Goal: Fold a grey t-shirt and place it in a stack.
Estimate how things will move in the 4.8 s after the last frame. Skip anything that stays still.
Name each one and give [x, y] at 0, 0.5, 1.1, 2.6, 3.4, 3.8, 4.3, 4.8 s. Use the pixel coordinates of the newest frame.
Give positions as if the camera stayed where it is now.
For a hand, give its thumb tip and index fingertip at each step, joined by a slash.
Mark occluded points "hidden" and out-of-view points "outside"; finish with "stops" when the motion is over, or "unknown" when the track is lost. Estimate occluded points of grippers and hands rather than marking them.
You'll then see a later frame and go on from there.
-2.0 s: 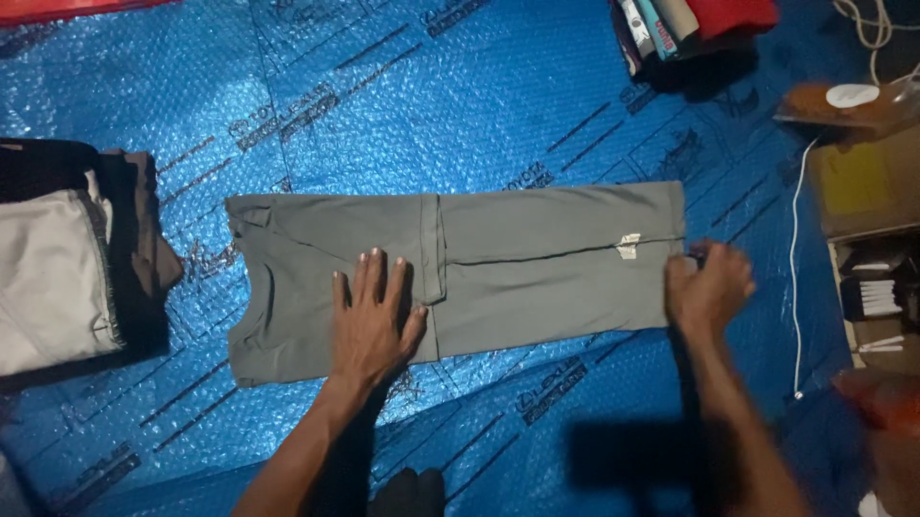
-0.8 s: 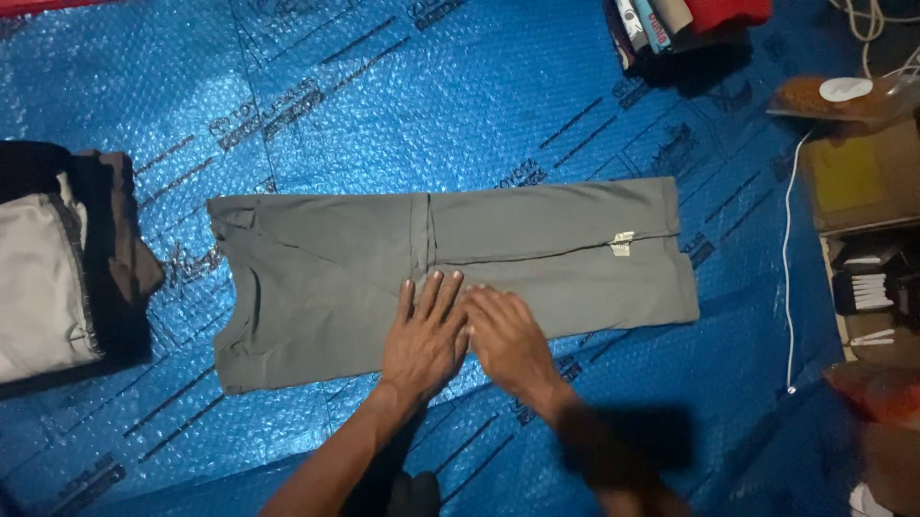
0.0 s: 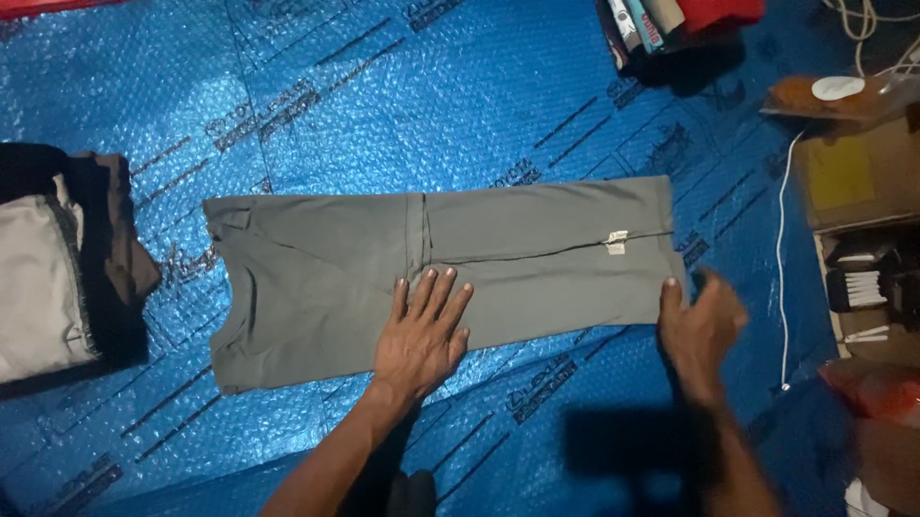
left hand: [462, 333]/[466, 286] [465, 336]/[466, 287] [470, 362]/[475, 308] [438, 339]/[425, 289] [443, 332]/[442, 285] [444, 331]/[440, 283] [442, 333]/[440, 283] [442, 319]/[431, 265]
right hand: [662, 286]/[694, 264] [675, 310]/[696, 315] [672, 320]/[696, 299] [646, 280]/[662, 246] [458, 342]/[455, 297] [560, 302]/[561, 265] [646, 287]/[662, 253] [583, 271]/[599, 233]

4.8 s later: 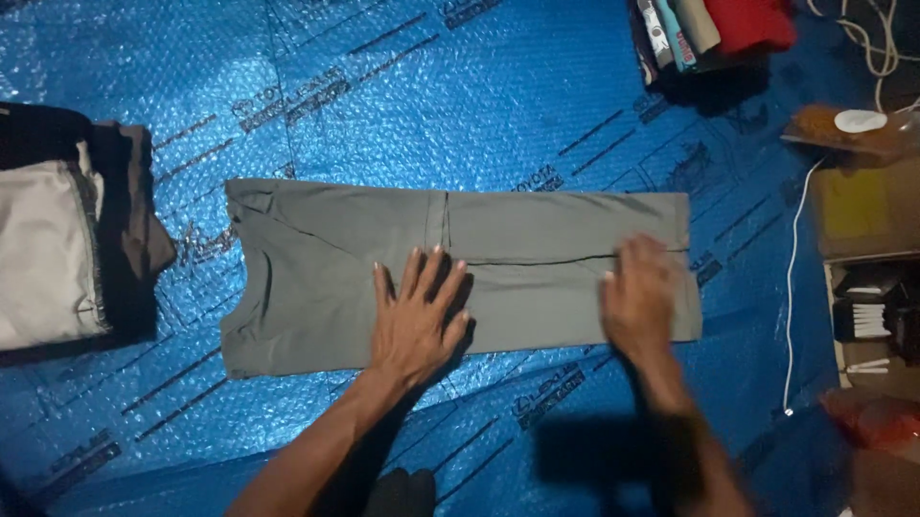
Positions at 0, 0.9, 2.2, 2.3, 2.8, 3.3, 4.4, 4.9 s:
grey t-shirt: [459, 273] [460, 277] [460, 275] [457, 277] [425, 284] [450, 270] [388, 267] [390, 268]
left hand: [464, 313]/[457, 259] [447, 249]/[426, 195] [497, 211]/[497, 159] [557, 207]/[565, 159] [669, 206]/[681, 181] [644, 203]/[670, 179] [354, 203]/[366, 199] [345, 214]/[357, 207]
right hand: [606, 275]/[623, 239] [661, 212]/[688, 184] [677, 318]/[705, 325] [674, 325]/[704, 330] [638, 351]/[649, 333] [637, 331]/[659, 321] [379, 348]/[379, 327] [383, 349]/[381, 330]

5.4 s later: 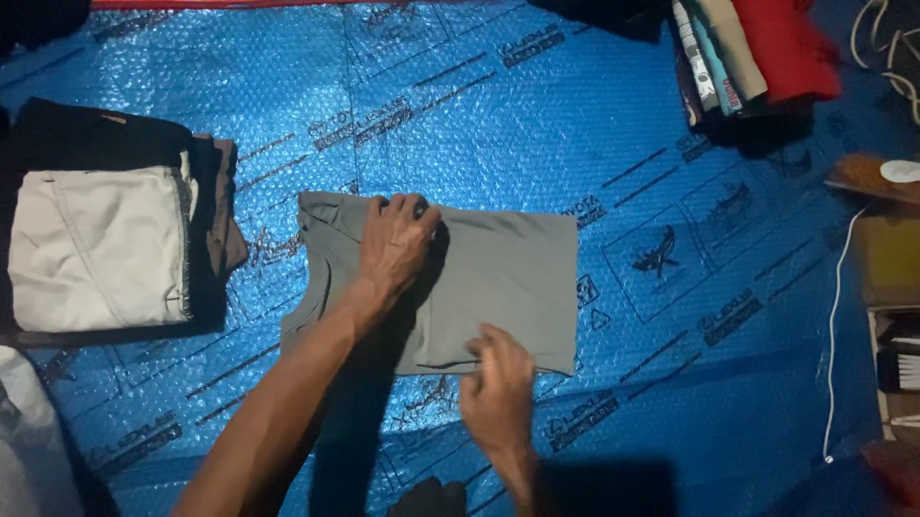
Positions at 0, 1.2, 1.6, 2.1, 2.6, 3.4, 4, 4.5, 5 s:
grey t-shirt: [446, 287] [547, 299] [488, 292] [467, 294] [463, 291] [467, 290] stops
left hand: [425, 229]/[432, 217] [647, 235]/[661, 222] [458, 211]/[462, 208] [406, 220]/[424, 215] [411, 208]/[403, 204] [399, 349]/[390, 359] [484, 319]/[474, 280] [484, 309]/[464, 258] [468, 253]/[455, 205]
right hand: [475, 375]/[473, 348] [644, 367]/[665, 370] [452, 381]/[467, 365] [412, 376]/[419, 351] [411, 375]/[411, 355] [500, 355]/[508, 327] [503, 314]/[502, 282] [482, 290]/[495, 252] [480, 293]/[491, 250]

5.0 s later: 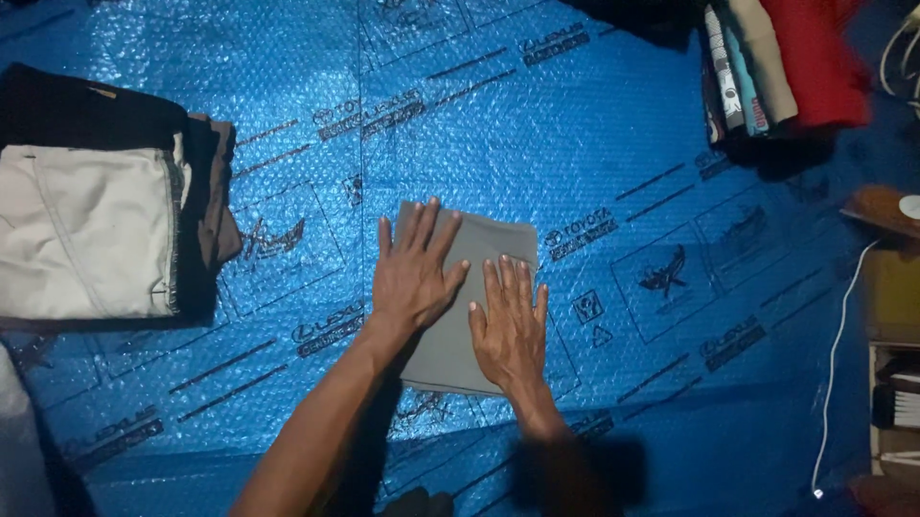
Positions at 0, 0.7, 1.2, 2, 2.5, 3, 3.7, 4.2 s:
left hand: [465, 264]/[456, 214] [452, 346]/[427, 289] [454, 353]/[427, 291] [527, 379]/[487, 316] [496, 374]/[448, 315] [467, 368]/[407, 314] [513, 389]/[467, 322] [516, 391]/[466, 321]
right hand: [475, 306]/[490, 263] [471, 311]/[489, 266] [458, 303]/[444, 260] [501, 306]/[493, 272] [474, 281]/[478, 236] [428, 273]/[413, 233] [473, 325]/[468, 289] [502, 248]/[508, 205]

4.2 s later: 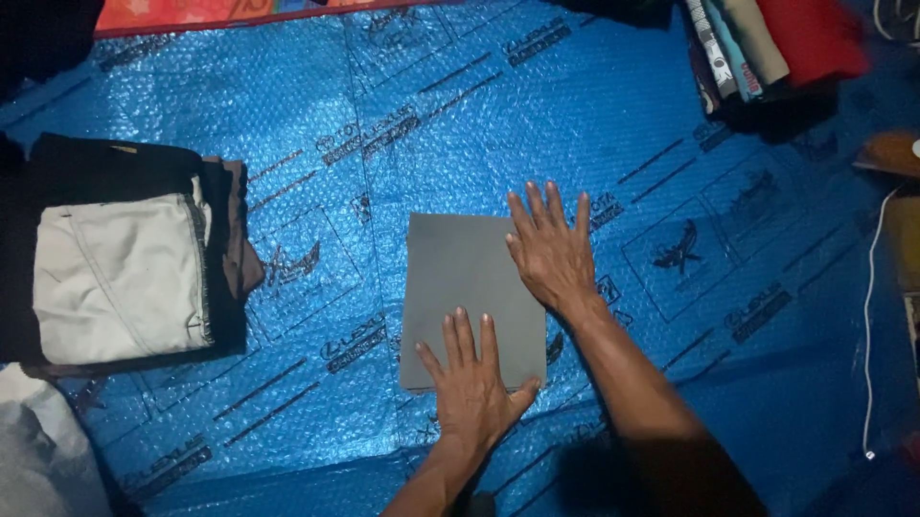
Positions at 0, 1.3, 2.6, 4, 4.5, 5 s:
grey t-shirt: [476, 302] [473, 291] [481, 292] [531, 270] [575, 27] outside
left hand: [538, 382]/[480, 318] [473, 227]/[463, 185] [512, 344]/[483, 299] [429, 203]/[424, 194] [352, 197]/[353, 177] [328, 190]/[322, 184]
right hand: [508, 243]/[510, 200] [496, 341]/[514, 301] [525, 298]/[532, 297] [553, 231]/[534, 200] outside outside

